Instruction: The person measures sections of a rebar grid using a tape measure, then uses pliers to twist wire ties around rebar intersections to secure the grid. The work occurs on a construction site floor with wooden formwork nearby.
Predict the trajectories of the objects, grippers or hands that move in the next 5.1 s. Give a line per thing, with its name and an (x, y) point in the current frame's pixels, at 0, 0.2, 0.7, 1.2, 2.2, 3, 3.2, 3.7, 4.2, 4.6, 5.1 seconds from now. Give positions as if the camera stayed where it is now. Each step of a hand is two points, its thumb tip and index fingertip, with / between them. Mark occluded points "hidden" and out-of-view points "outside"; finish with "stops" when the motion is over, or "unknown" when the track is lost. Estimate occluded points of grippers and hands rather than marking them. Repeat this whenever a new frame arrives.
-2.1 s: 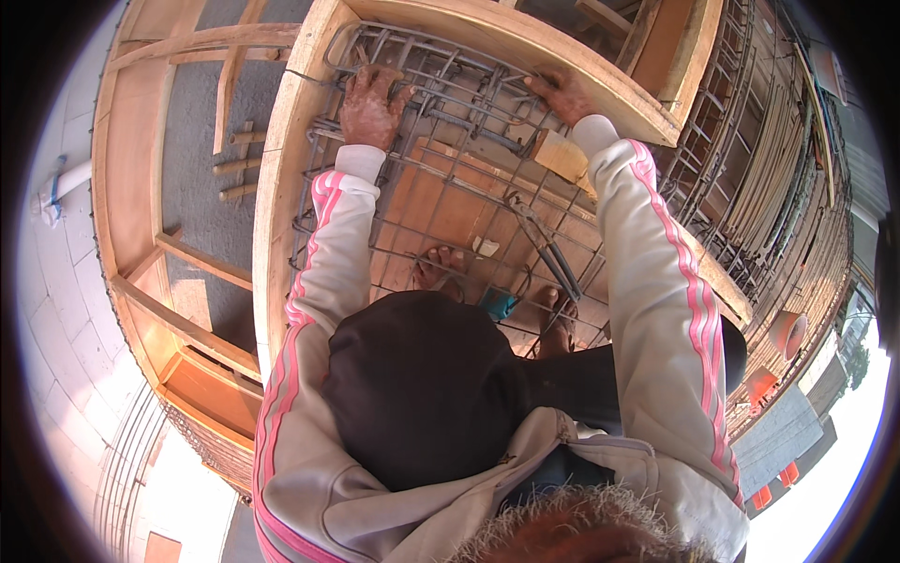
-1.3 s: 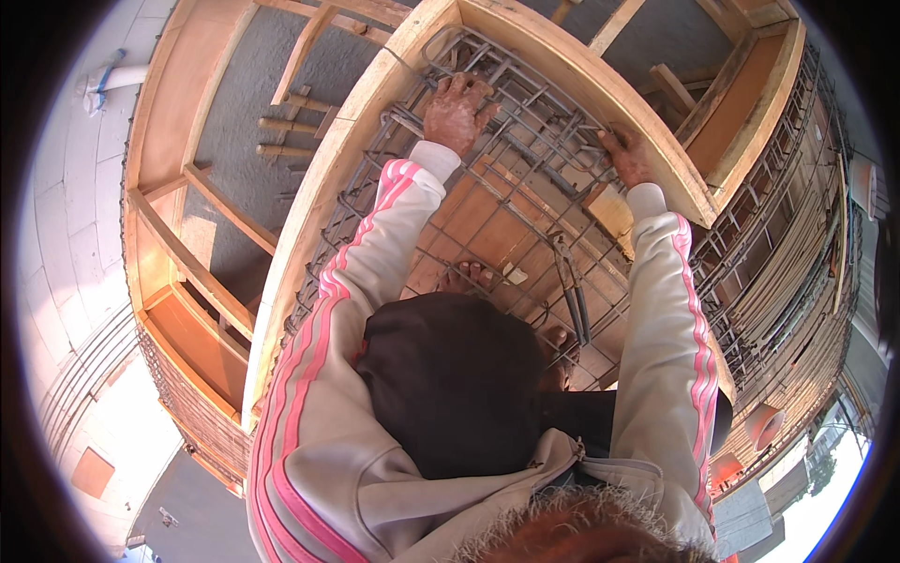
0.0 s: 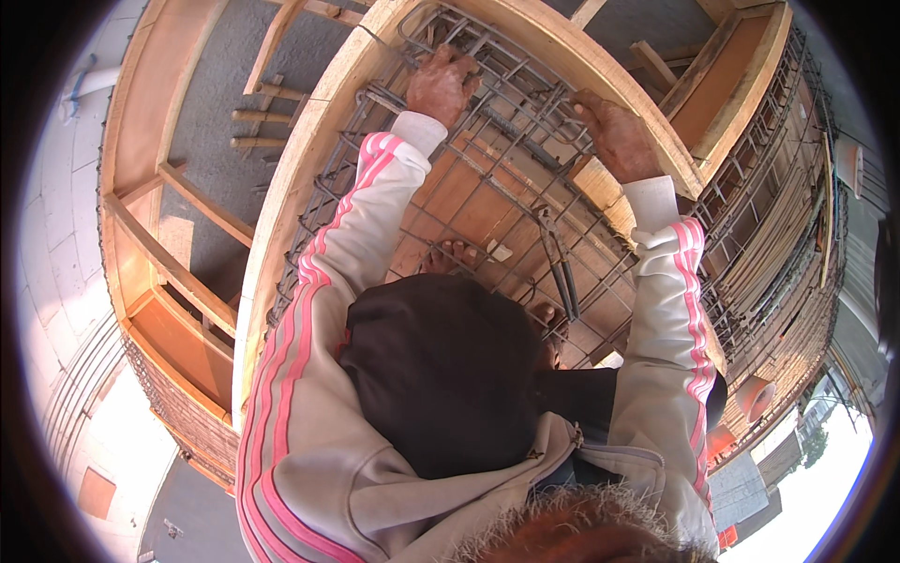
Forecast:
right hand: (579, 109)/(579, 101) (577, 118)/(573, 110) (575, 121)/(569, 113) (549, 112)/(539, 106) (539, 101)/(533, 95) (522, 92)/(523, 85) (520, 88)/(519, 83) (514, 90)/(518, 82) (505, 89)/(514, 84) (482, 98)/(505, 89) (503, 88)/(512, 86)

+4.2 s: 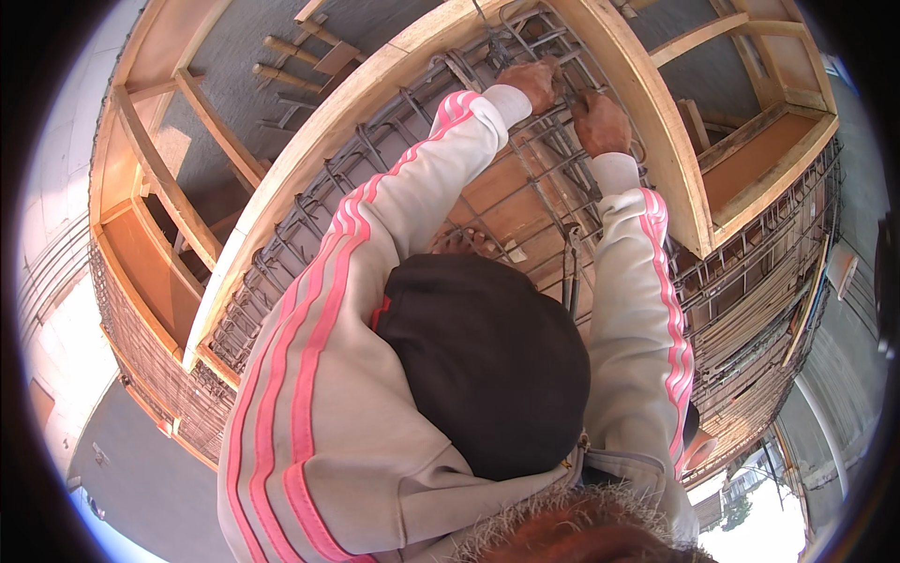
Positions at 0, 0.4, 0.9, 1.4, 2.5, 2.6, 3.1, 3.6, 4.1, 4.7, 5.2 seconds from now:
black-handled pliers: (571, 270) (571, 270) (571, 270) (571, 270) (571, 270) (571, 270) (571, 270) (571, 270) (571, 270) (569, 268) (616, 220)
left hand: (559, 91)/(551, 75) (559, 87)/(556, 82) (559, 90)/(556, 84) (564, 107)/(573, 98) (581, 94)/(585, 80) (567, 100)/(576, 88) (561, 103)/(571, 97) (566, 106)/(571, 97) (562, 106)/(563, 95) (558, 104)/(561, 86) (546, 83)/(549, 66)
right hand: (573, 105)/(580, 102) (551, 105)/(573, 104) (573, 103)/(578, 104) (578, 103)/(582, 100) (594, 94)/(596, 88) (596, 108)/(599, 102) (585, 90)/(580, 81) (599, 96)/(604, 90) (590, 142)/(601, 126) (556, 290)/(579, 260) (612, 248)/(614, 219)

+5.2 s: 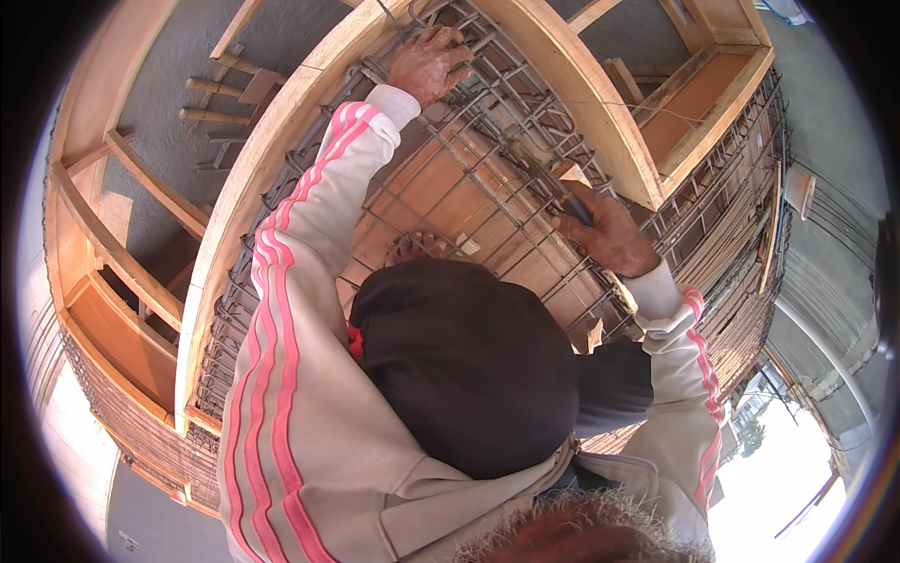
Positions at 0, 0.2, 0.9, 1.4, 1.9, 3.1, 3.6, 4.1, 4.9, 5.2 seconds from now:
black-handled pliers: (560, 194) (575, 110) (546, 67) (536, 67) (543, 73) (546, 90) (566, 91) (575, 97) (586, 86) (581, 92)
left hand: (466, 71)/(466, 54) (474, 72)/(472, 56) (483, 75)/(479, 60) (483, 75)/(479, 60) (484, 75)/(480, 61) (481, 76)/(478, 64) (580, 120)/(574, 87) (585, 116)/(579, 97) (598, 104)/(587, 83) (597, 114)/(591, 87)
right hand: (562, 222)/(558, 193) (587, 132)/(585, 113) (574, 62)/(567, 60) (576, 58)/(563, 57) (578, 68)/(574, 68) (572, 103)/(597, 94) (582, 97)/(587, 95) (616, 118)/(603, 83) (604, 99)/(609, 87) (603, 100)/(600, 81)

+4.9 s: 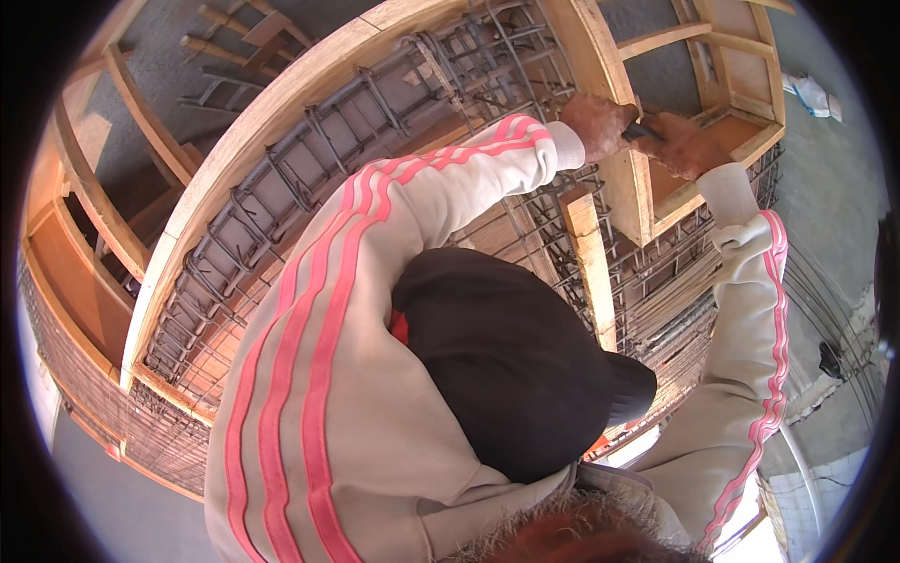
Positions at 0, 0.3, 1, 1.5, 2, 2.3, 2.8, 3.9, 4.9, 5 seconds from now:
left hand: (627, 145)/(622, 122) (625, 154)/(626, 128) (620, 149)/(619, 134) (625, 149)/(618, 130) (621, 153)/(623, 137) (628, 154)/(625, 134) (629, 149)/(624, 133) (622, 131)/(622, 113) stops
right hand: (638, 144)/(642, 134) (638, 146)/(640, 128) (637, 147)/(647, 137) (630, 136)/(646, 161) (635, 160)/(650, 152) (638, 157)/(650, 166) (655, 148)/(652, 131) (644, 130)/(638, 111) (651, 134)/(658, 110) (650, 142)/(658, 119)

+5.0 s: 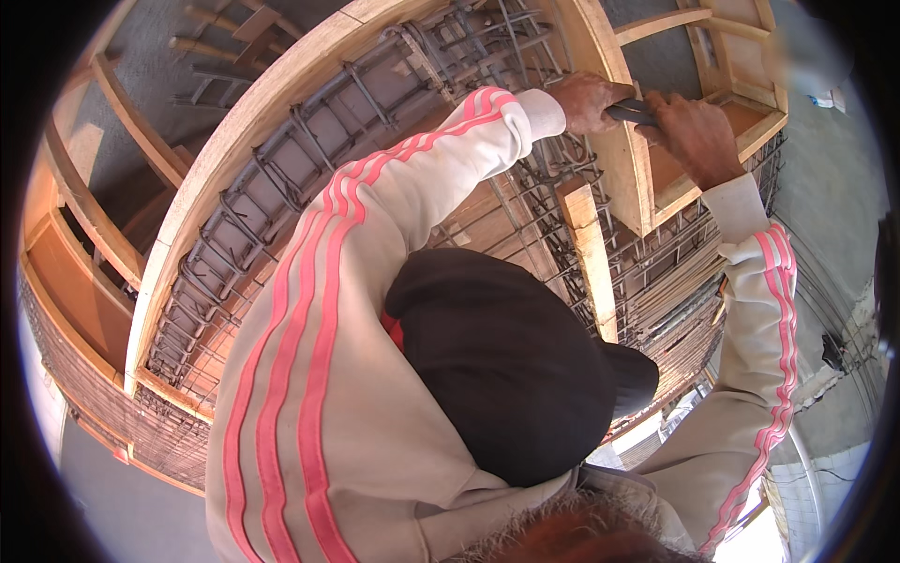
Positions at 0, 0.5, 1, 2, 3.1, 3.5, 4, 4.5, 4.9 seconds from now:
black-handled pliers: (627, 110) (636, 137) (630, 121) (639, 130) (633, 133) (617, 123) (618, 121) (615, 139) (624, 135)
left hand: (618, 118)/(625, 102) (625, 140)/(619, 122) (628, 138)/(625, 116) (631, 147)/(632, 118) (622, 142)/(622, 115) (606, 145)/(609, 113) (610, 133)/(611, 112) (609, 145)/(607, 128) (616, 143)/(611, 125)
right hand: (649, 131)/(658, 107) (638, 130)/(651, 148) (630, 126)/(640, 119) (635, 133)/(640, 111) (631, 124)/(637, 121) (627, 141)/(637, 142) (633, 134)/(635, 124) (636, 163)/(643, 145) (673, 172)/(677, 146)

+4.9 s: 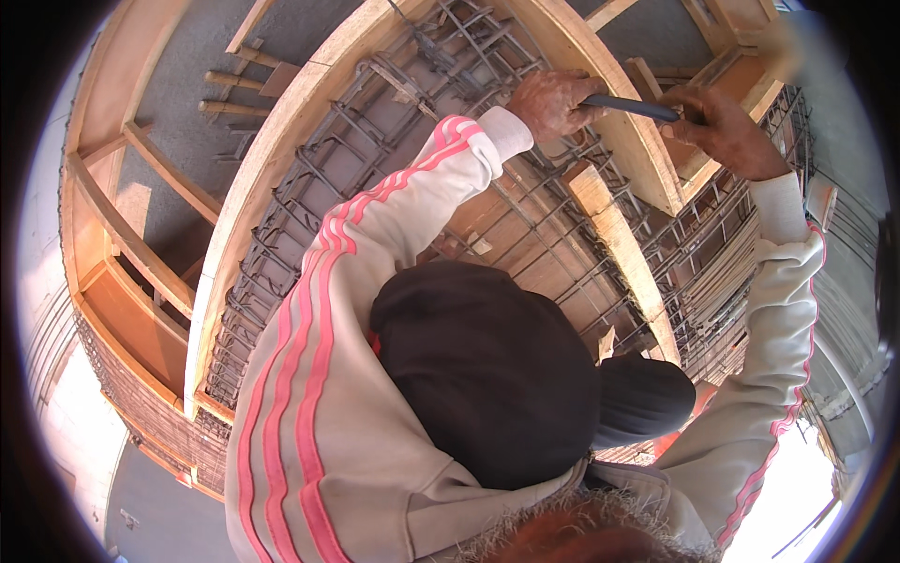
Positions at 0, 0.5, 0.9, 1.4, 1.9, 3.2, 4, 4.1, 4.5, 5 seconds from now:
black-handled pliers: (607, 103) (612, 114) (610, 110) (606, 128) (602, 84) (610, 76) (597, 73) (611, 85) (606, 82) (608, 69)
left hand: (605, 114)/(596, 97) (611, 129)/(597, 108) (607, 125)/(595, 102) (587, 136)/(599, 109) (597, 95)/(593, 68) (611, 103)/(611, 81) (610, 99)/(607, 70) (613, 106)/(603, 76) (613, 106)/(622, 85) (615, 92)/(617, 65)
right hand: (666, 124)/(667, 98) (676, 94)/(673, 95) (677, 103)/(678, 101) (654, 152)/(666, 134) (633, 77)/(625, 63) (632, 84)/(623, 53) (607, 69)/(616, 55) (609, 67)/(623, 70) (609, 94)/(624, 70) (618, 81)/(618, 53)

